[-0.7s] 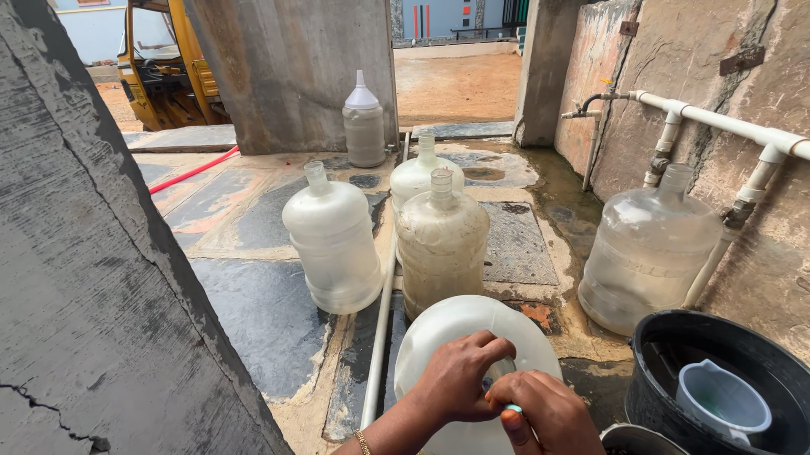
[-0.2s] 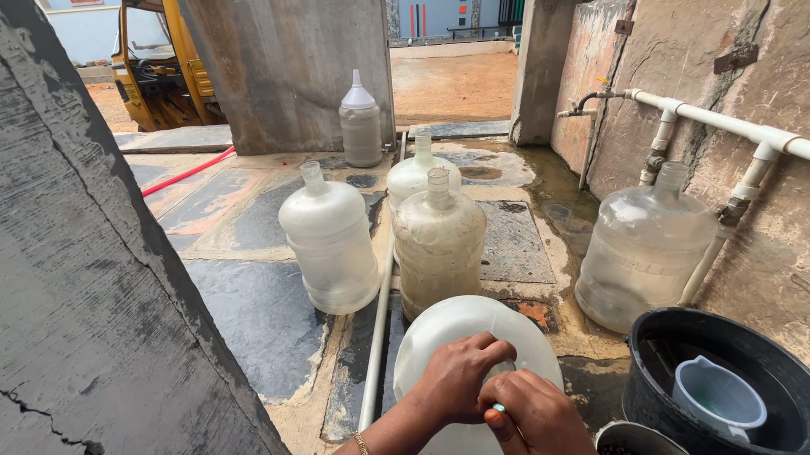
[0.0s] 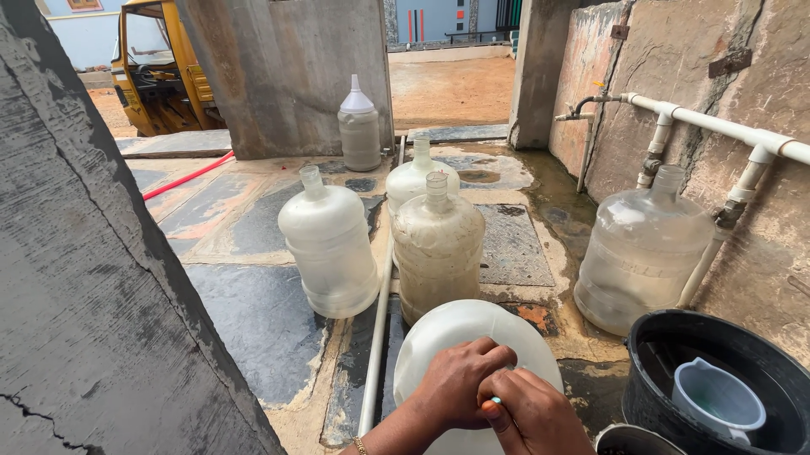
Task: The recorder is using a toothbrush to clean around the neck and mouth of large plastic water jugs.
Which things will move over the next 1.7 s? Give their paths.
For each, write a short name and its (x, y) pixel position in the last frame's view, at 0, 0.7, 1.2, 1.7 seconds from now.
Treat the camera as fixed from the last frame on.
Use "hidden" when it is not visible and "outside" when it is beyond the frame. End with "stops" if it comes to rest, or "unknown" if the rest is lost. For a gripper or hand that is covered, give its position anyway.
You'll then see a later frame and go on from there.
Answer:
teal toothbrush: (496, 401) (505, 415) (502, 404) (486, 407)

